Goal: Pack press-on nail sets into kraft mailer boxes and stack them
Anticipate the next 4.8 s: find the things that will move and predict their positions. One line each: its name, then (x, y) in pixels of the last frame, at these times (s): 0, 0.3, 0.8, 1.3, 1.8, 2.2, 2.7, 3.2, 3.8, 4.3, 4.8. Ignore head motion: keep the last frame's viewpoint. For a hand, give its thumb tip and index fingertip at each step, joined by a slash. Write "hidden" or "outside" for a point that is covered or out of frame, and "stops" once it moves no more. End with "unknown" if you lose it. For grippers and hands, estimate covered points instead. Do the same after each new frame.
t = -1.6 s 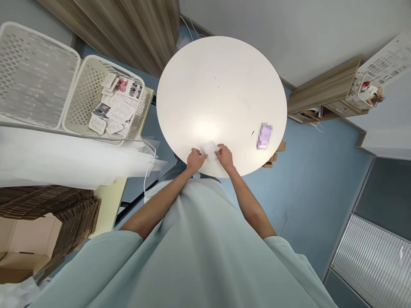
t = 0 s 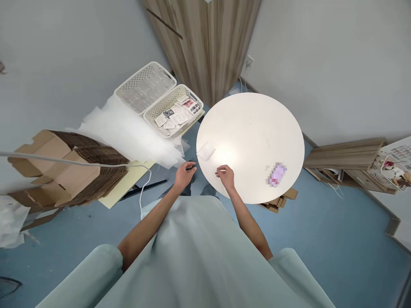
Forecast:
kraft mailer box: (64, 171) (64, 171) (64, 171) (71, 178) (71, 177) (71, 175) outside (100, 153) (241, 158) (241, 163) (241, 165)
left hand: (195, 167)/(195, 165) (187, 168)/(187, 164) (129, 176)/(129, 169) (98, 180)/(98, 174) (90, 176)/(104, 173) (92, 181)/(105, 174) (3, 190)/(11, 174) (124, 176)/(136, 173) (235, 177)/(245, 180) (232, 180)/(239, 183) (219, 175)/(226, 173)
right hand: (217, 169)/(218, 170) (209, 174)/(211, 174) (165, 181)/(170, 181) (119, 187)/(127, 185) (93, 188)/(93, 185) (109, 184)/(108, 178) (63, 179)/(75, 171) (148, 159)/(170, 154) (258, 179)/(262, 174) (250, 184)/(251, 180) (252, 171)/(256, 167)

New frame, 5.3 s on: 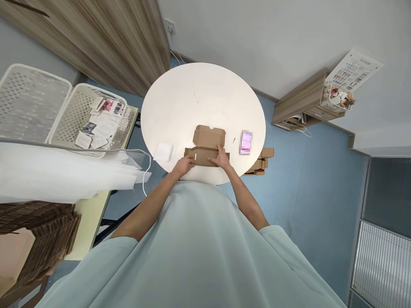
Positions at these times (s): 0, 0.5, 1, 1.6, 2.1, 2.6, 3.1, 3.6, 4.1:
left hand: (193, 166)/(196, 164) (190, 163)/(194, 150) (192, 160)/(195, 156) (197, 161)/(193, 160) (194, 161)/(194, 157) (194, 161)/(194, 157) (194, 162)/(194, 158) (195, 164)/(194, 161) (197, 165)/(197, 162)
right hand: (209, 159)/(217, 143) (207, 170)/(216, 148) (207, 171)/(215, 148) (207, 171)/(215, 147) (206, 172)/(215, 147) (228, 161)/(231, 157) (221, 163)/(221, 164) (220, 164)/(218, 166) (222, 162)/(221, 163)

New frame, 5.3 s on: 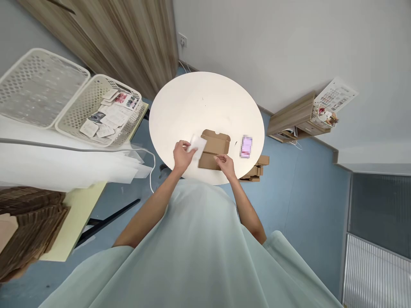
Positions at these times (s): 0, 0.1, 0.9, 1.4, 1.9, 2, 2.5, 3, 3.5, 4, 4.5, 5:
white foam-wrapped nail set: (197, 146) (205, 149) (218, 158) (220, 155) (227, 153) (227, 153) (227, 153) (227, 153) hidden hidden hidden hidden
kraft mailer box: (213, 151) (213, 151) (213, 151) (213, 151) (213, 149) (213, 149) (216, 146) (217, 146) (213, 155) stops
left hand: (194, 148)/(189, 146) (200, 150)/(195, 148) (209, 163)/(208, 159) (208, 164)/(208, 160) (203, 145)/(196, 135) (204, 144)/(196, 135) (207, 143)/(203, 130) (205, 144)/(206, 135) (200, 164)/(203, 150) (198, 166)/(202, 156) (197, 165)/(198, 160) (196, 163)/(199, 158)
right hand: (216, 157)/(216, 157) (214, 157)/(216, 155) (215, 163)/(217, 158) (211, 165)/(211, 160) (224, 146)/(229, 143) (224, 147)/(228, 143) (225, 144)/(231, 138) (225, 145)/(230, 137) (220, 166)/(222, 156) (220, 169)/(221, 161) (220, 170)/(217, 166) (220, 168)/(218, 165)

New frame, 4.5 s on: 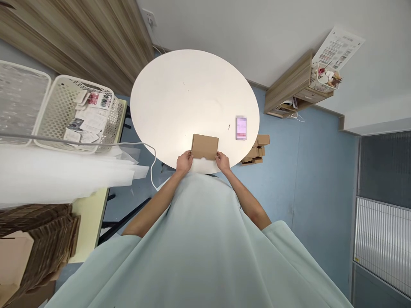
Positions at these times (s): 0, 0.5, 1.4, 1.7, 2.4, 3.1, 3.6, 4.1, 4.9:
kraft mailer box: (205, 147) (205, 145) (207, 149) (208, 146) (208, 145) (208, 151) (205, 171) (222, 187) (275, 193)
left hand: (192, 156)/(193, 151) (191, 155)/(193, 149) (196, 149)/(194, 145) (196, 146)/(194, 142) (196, 148)/(195, 142) (196, 151)/(195, 146) (195, 174)/(195, 169) (210, 189)/(211, 180) (264, 196)/(259, 188)
right hand: (217, 157)/(213, 154) (216, 155)/(214, 152) (220, 150)/(219, 146) (220, 146)/(220, 142) (221, 148)/(220, 142) (219, 152)/(220, 148) (215, 176)/(217, 174) (230, 197)/(233, 193) (282, 203)/(278, 200)

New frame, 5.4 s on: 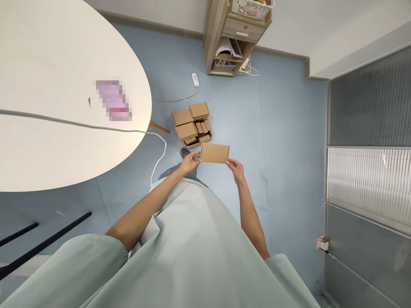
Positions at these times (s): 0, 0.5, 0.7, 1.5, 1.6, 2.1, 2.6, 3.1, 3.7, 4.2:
kraft mailer box: (215, 153) (214, 131) (210, 127) (204, 126) (203, 125) (200, 123) (200, 123) (200, 123) (200, 123) hidden
left hand: (203, 161)/(201, 154) (204, 142)/(202, 137) (203, 138)/(201, 135) (199, 136)/(198, 134) (199, 136)/(198, 134) (203, 134)/(203, 134) (210, 128)/(206, 131) (171, 151)/(170, 152) (72, 210)/(81, 204) outside
right hand: (227, 162)/(227, 160) (224, 135)/(225, 136) (219, 130)/(221, 131) (212, 130)/(212, 130) (210, 129)/(211, 129) (213, 133)/(214, 132) (218, 123)/(220, 122) (185, 144)/(187, 141) (91, 197)/(100, 187) outside

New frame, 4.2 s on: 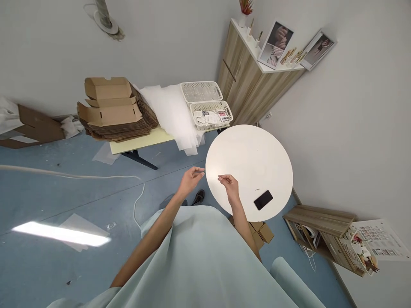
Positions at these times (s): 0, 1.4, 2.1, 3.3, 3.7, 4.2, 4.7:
clear case of purple press-on nails: hidden hidden (213, 120) (246, 180) (244, 185) (240, 170) (232, 162)
left hand: (205, 174)/(204, 172) (214, 126)/(213, 121) (217, 122)/(216, 121) (247, 179)/(240, 177) (247, 181)/(241, 181) (241, 162)/(236, 166) (228, 157)/(227, 159)
right hand: (219, 179)/(221, 179) (208, 151)/(210, 156) (237, 175)/(237, 178) (263, 195)/(261, 194) (252, 187)/(246, 189) (245, 175)/(241, 179) (239, 164)/(239, 165)

